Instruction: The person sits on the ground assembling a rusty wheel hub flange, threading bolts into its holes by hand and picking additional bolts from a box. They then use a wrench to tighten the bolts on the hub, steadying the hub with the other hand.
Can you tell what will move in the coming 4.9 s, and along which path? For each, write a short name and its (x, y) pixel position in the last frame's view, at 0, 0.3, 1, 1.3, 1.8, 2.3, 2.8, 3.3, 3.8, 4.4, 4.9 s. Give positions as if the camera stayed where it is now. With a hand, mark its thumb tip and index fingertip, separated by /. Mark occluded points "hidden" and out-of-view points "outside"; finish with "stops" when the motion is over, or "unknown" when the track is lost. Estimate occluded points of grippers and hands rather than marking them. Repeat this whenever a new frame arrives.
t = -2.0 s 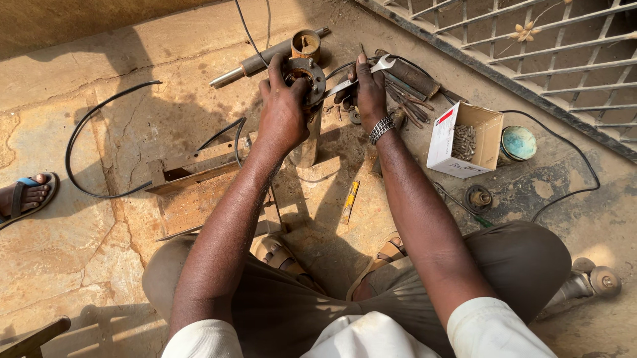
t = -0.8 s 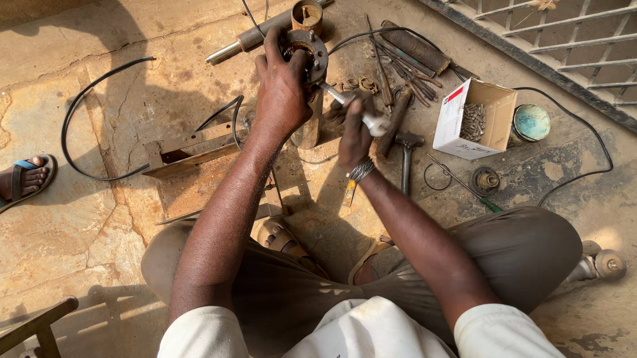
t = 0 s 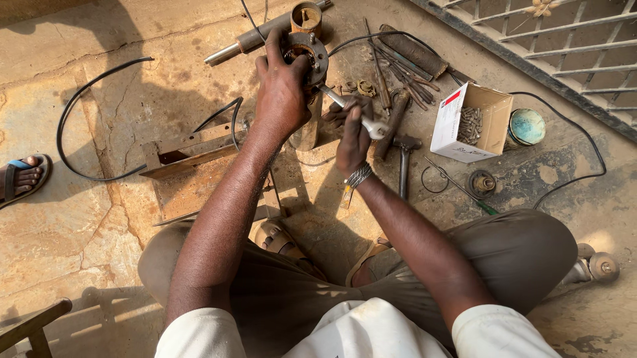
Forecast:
silver combination wrench: (351, 108) (361, 89) (355, 97) (360, 61) (356, 102) (364, 76) (357, 92) (359, 55) (319, 124) (366, 67) (355, 59)
right hand: (360, 98)/(347, 95) (380, 82)/(356, 90) (373, 93)/(353, 97) (376, 42)/(358, 56) (374, 100)/(355, 100) (380, 63)/(361, 73) (380, 89)/(359, 90) (376, 34)/(361, 51) (324, 130)/(321, 124) (391, 45)/(371, 60) (375, 37)/(358, 53)

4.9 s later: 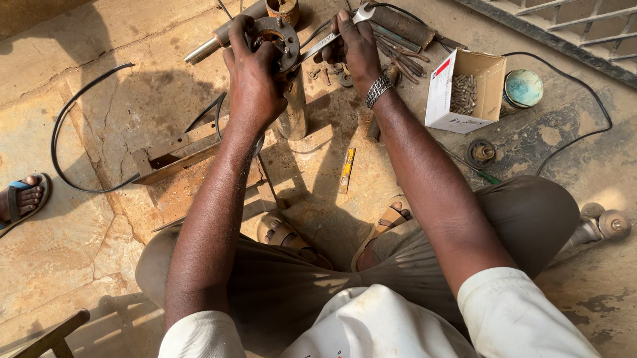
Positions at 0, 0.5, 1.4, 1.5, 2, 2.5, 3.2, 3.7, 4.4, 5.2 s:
silver combination wrench: (331, 38) (316, 101) (335, 45) (335, 64) (335, 68) (317, 102) (331, 38) (335, 80) (325, 94) (331, 88)
right hand: (348, 12)/(334, 31) (318, 100)/(310, 93) (338, 28)/(324, 46) (337, 50)/(323, 62) (349, 52)/(328, 63) (313, 94)/(309, 95) (338, 14)/(328, 39) (347, 74)/(329, 81) (336, 94)/(321, 95) (348, 82)/(328, 83)

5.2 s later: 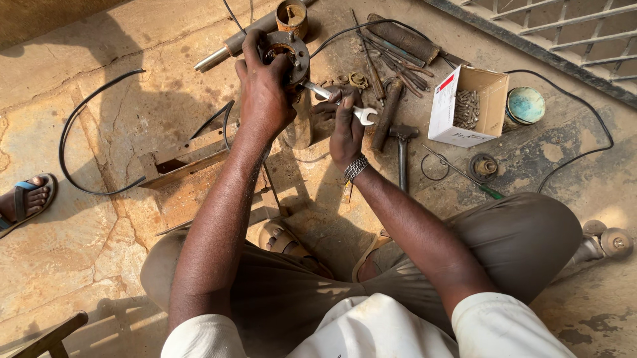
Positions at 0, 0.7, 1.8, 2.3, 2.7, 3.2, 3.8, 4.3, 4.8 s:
silver combination wrench: (338, 100) (340, 103) (350, 84) (338, 51) (345, 78) (346, 80) (348, 73) (346, 71) (340, 101)
right hand: (355, 96)/(335, 96) (350, 93)/(330, 93) (365, 72)/(343, 82) (344, 26)/(334, 49) (353, 57)/(338, 74) (352, 70)/(339, 78) (362, 54)/(346, 67) (359, 52)/(344, 70) (354, 97)/(337, 106)

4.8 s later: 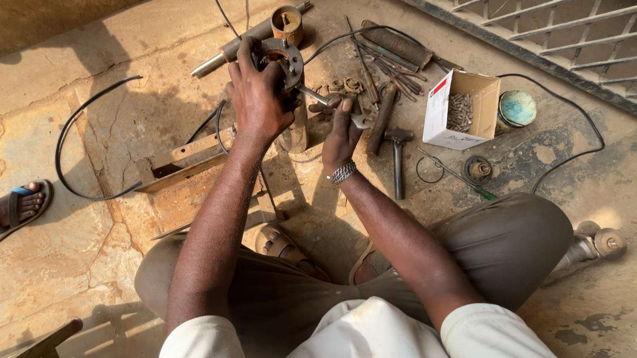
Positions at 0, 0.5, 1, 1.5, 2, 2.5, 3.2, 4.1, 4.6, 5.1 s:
silver combination wrench: (333, 105) (340, 64) (335, 106) (343, 97) (339, 109) (339, 104) (297, 109) (356, 104) (332, 62) (318, 61)
metal cylinder with rusty hub flange: (285, 78) (287, 77) (285, 77) (279, 80) (282, 77) (279, 78) (271, 68) (278, 62) (262, 69) (257, 72)
left hand: (288, 104)/(277, 74) (289, 102)/(278, 72) (285, 109)/(274, 76) (284, 89)/(259, 40) (303, 86)/(291, 32) (302, 68)/(277, 29) (284, 56)/(288, 38) (286, 66)/(269, 44) (280, 86)/(265, 63) (271, 97)/(253, 65)
right hand: (347, 101)/(331, 110) (356, 42)/(342, 62) (343, 103)/(330, 103) (366, 97)/(349, 99) (368, 108)/(351, 108) (372, 107)/(352, 109) (323, 112)/(296, 117) (374, 104)/(351, 99) (353, 48)/(332, 52) (331, 50)/(311, 60)

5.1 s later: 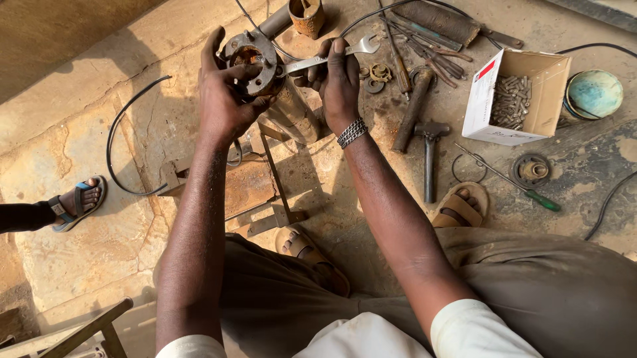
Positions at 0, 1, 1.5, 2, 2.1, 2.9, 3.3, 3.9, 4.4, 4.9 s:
silver combination wrench: (326, 58) (333, 36) (366, 39) (350, 113) (353, 106) (358, 96) (361, 97) (359, 102) (359, 104) (355, 111)
metal cylinder with rusty hub flange: (261, 76) (269, 69) (272, 72) (257, 46) (256, 41) (260, 37) (266, 36) (260, 38) (263, 39) (257, 45)
left hand: (277, 101)/(256, 67) (284, 93)/(269, 67) (280, 82)/(262, 56) (283, 59)/(266, 9) (286, 61)/(264, 6) (303, 64)/(274, 5) (303, 62)/(282, 7) (298, 62)/(270, 2) (298, 63)/(276, 8) (291, 61)/(268, 4)
right hand: (339, 44)/(320, 56) (331, 13)/(319, 34) (355, 53)/(370, 19) (338, 82)/(338, 68) (348, 76)/(344, 62) (340, 81)/(326, 85) (342, 80)/(328, 83) (339, 86)/(329, 89) (338, 91)/(326, 92) (331, 97)/(320, 96)

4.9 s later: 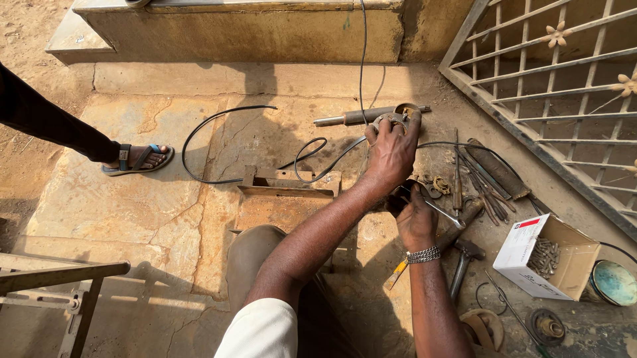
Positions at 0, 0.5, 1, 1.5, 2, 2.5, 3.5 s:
left hand: (404, 148)/(415, 108) (402, 150)/(409, 115) (403, 144)/(409, 118) (392, 148)/(403, 113) (398, 144)/(405, 112) (393, 146)/(404, 111) (394, 147)/(407, 108)
right hand: (418, 186)/(409, 181) (423, 187)/(410, 185) (418, 188)/(407, 185) (417, 189)/(400, 188) (416, 190)/(405, 190) stops

